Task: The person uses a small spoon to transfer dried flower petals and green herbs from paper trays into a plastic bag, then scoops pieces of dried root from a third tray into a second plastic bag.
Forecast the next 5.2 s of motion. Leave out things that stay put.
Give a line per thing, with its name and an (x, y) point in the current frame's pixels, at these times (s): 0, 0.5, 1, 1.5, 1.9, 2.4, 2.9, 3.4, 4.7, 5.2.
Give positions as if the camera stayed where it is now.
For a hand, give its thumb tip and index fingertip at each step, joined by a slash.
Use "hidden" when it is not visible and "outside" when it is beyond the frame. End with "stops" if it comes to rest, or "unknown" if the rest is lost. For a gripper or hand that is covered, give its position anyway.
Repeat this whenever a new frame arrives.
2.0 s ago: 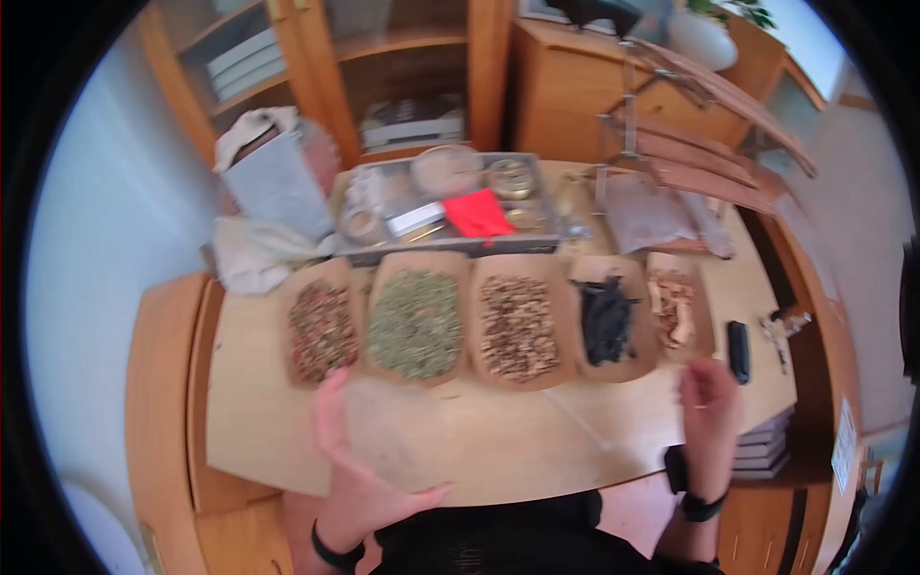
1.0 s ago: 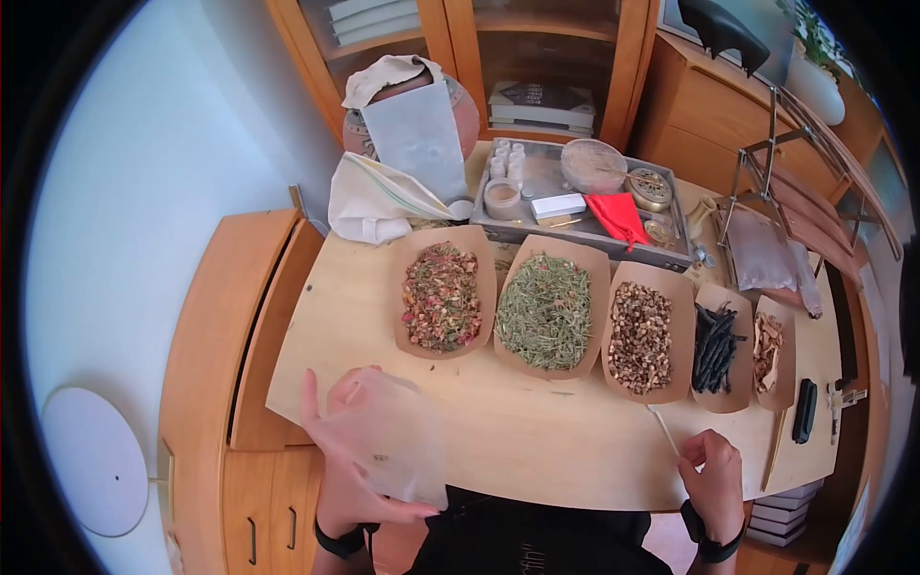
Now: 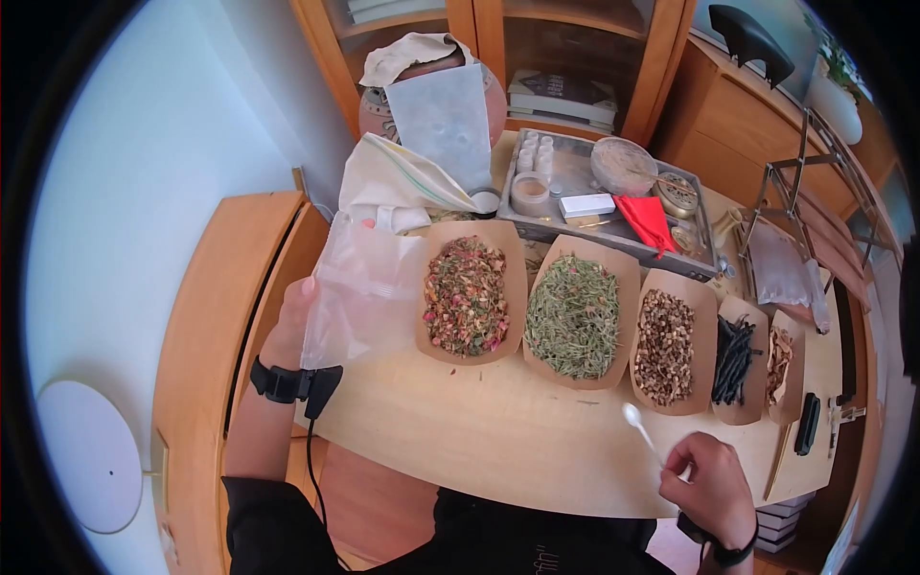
translucent plastic bag: (359, 287) (360, 283) (373, 361) (364, 360) (365, 371) (369, 379) (376, 374) (386, 361) (401, 355) (402, 355)
small white long-handled spoon: (645, 437) (587, 406) (511, 364) (499, 368) (501, 367) (501, 361) (494, 343) (489, 350) (516, 343) (530, 333)
left hand: (302, 280)/(365, 229) (310, 263)/(378, 240) (382, 415)/(356, 274) (370, 422)/(351, 295) (377, 431)/(363, 314) (386, 439)/(359, 315) (403, 436)/(354, 308) (408, 425)/(351, 294) (420, 424)/(367, 286) (420, 422)/(369, 287)
right hand: (665, 479)/(676, 469) (553, 421)/(565, 415) (543, 399)/(548, 384) (511, 396)/(532, 373) (512, 387)/(509, 412) (521, 370)/(498, 399) (528, 362)/(504, 389) (529, 374)/(505, 401) (555, 374)/(531, 395) (556, 371)/(543, 386)

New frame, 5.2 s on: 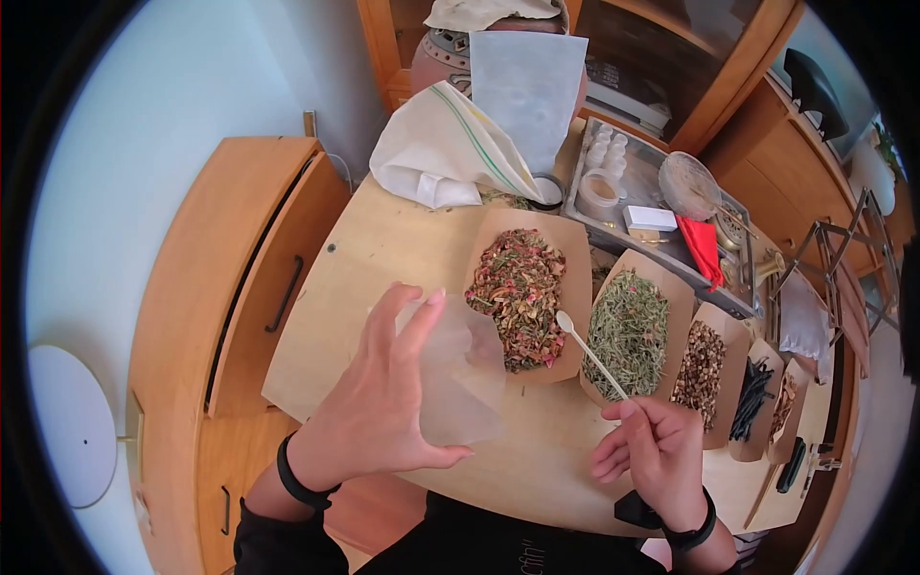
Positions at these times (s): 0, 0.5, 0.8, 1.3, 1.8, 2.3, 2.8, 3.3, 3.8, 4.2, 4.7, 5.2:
small white long-handled spoon: (592, 356) (557, 350) (569, 351) (581, 362) (560, 353) (567, 353) (521, 404) (573, 345) (577, 348) (527, 398) (581, 359) (569, 349)
right hand: (623, 408)/(602, 419) (595, 386)/(563, 404) (608, 396)/(577, 410) (612, 422)/(591, 434) (591, 379)/(565, 400) (604, 387)/(576, 408) (571, 454)/(554, 460) (602, 371)/(584, 394) (615, 377)/(592, 398) (584, 442)/(564, 457) (620, 394)/(603, 413) (609, 378)/(588, 401)

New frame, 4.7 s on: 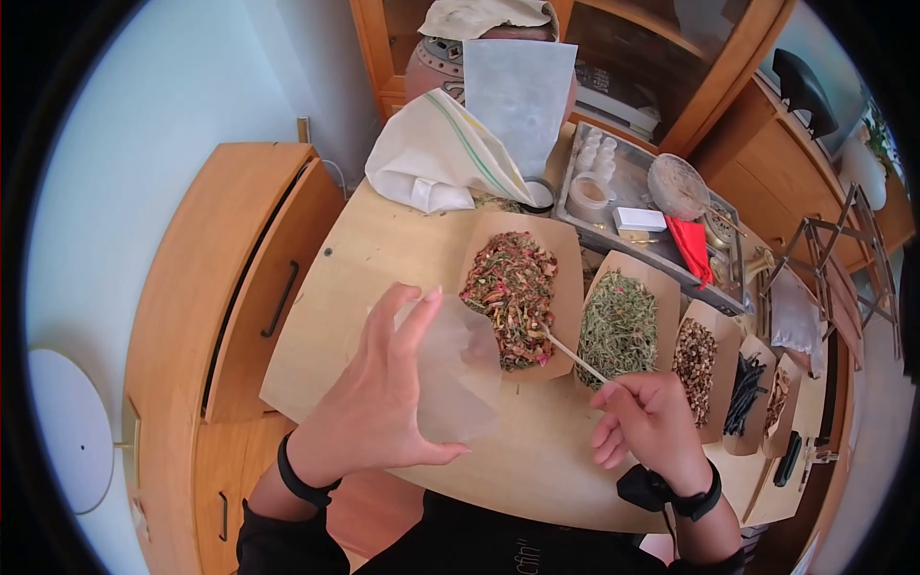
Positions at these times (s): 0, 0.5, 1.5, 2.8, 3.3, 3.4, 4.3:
right hand: (612, 389)/(596, 409) (602, 375)/(581, 397) (606, 375)/(588, 395) (626, 386)/(609, 405) (602, 369)/(582, 395) (607, 371)/(587, 397) (613, 398)/(597, 417)

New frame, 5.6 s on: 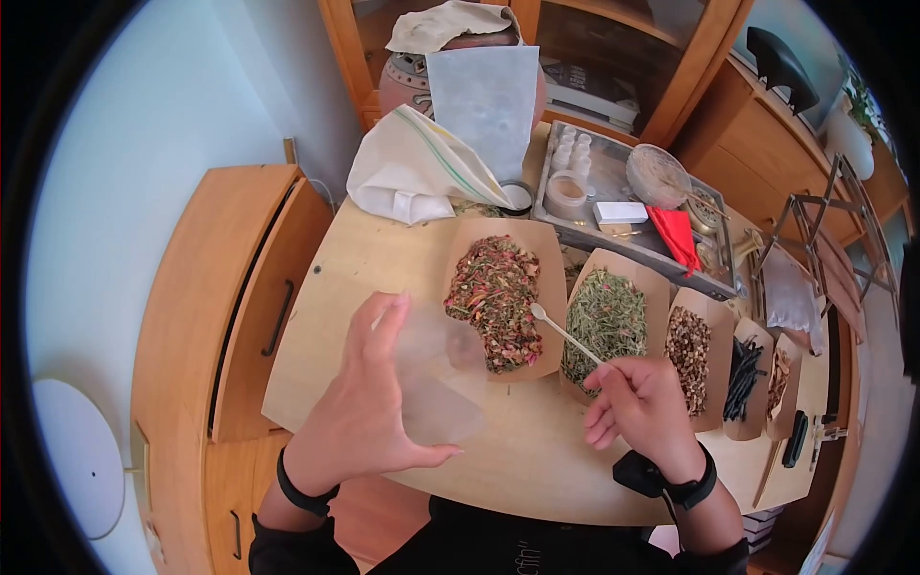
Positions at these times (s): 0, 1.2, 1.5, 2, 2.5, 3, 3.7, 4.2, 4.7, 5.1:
small white long-handled spoon: (568, 336) (549, 353) (556, 343) (546, 339) (502, 396) (552, 355) (554, 351) (573, 335) (542, 336) (557, 339)
right hand: (605, 372)/(591, 391) (600, 409)/(582, 425) (595, 370)/(583, 393) (591, 359)/(574, 386) (574, 427)/(557, 450) (589, 374)/(575, 399) (613, 381)/(591, 407) (616, 375)/(598, 394) (581, 353)/(563, 379) (607, 362)/(587, 387)

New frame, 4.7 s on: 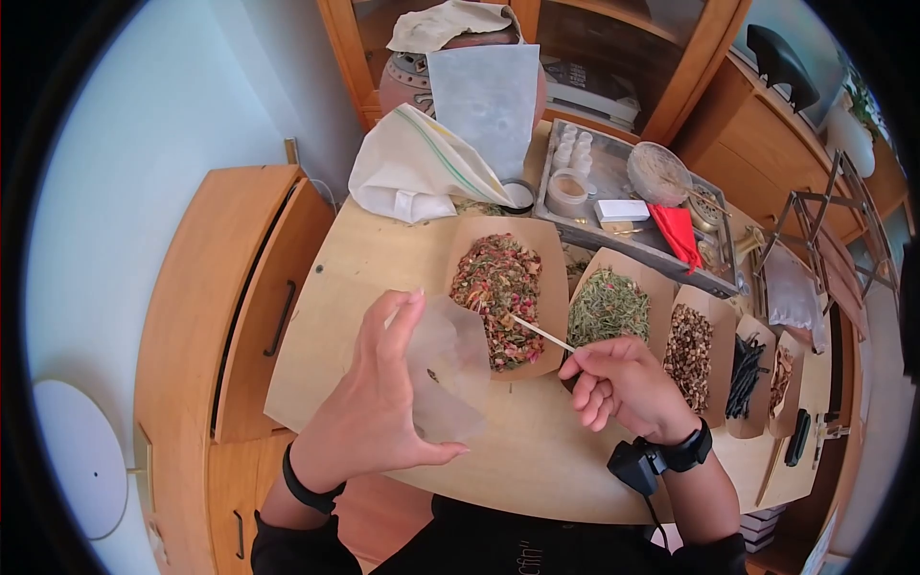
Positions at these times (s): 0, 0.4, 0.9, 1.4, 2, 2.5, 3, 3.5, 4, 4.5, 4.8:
small white long-handled spoon: (543, 333) (559, 337) (514, 382) (542, 342) (562, 342) (579, 324) (541, 338) (562, 341) (570, 329) (543, 337) (557, 333)
right hand: (582, 351)/(565, 376) (609, 360)/(589, 385) (584, 415)/(567, 441) (584, 363)/(571, 389) (617, 370)/(597, 397) (628, 367)/(609, 388) (582, 357)/(567, 382) (613, 367)/(594, 394) (617, 370)/(600, 392) (588, 355)/(571, 378) (607, 356)/(587, 381)

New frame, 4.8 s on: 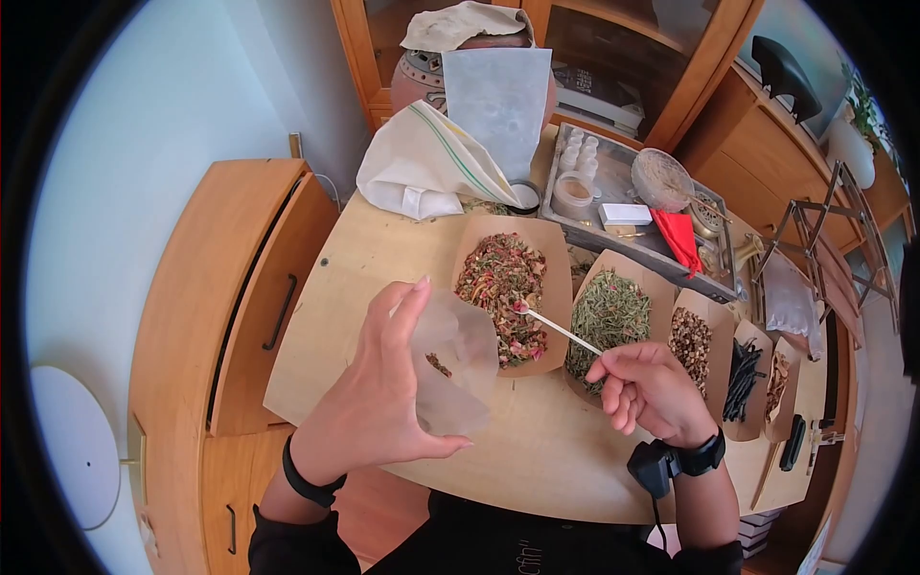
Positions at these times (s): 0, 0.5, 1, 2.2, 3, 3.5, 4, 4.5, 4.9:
small white long-handled spoon: (562, 331) (538, 368) (555, 334) (584, 321) (553, 329) (523, 371) (581, 307) (551, 327) (579, 337)
right hand: (610, 354)/(591, 379) (602, 405)/(584, 429) (593, 353)/(580, 377) (625, 367)/(609, 389) (598, 351)/(582, 374) (591, 396)/(575, 422) (617, 340)/(604, 362) (592, 343)/(578, 367) (632, 359)/(613, 390)

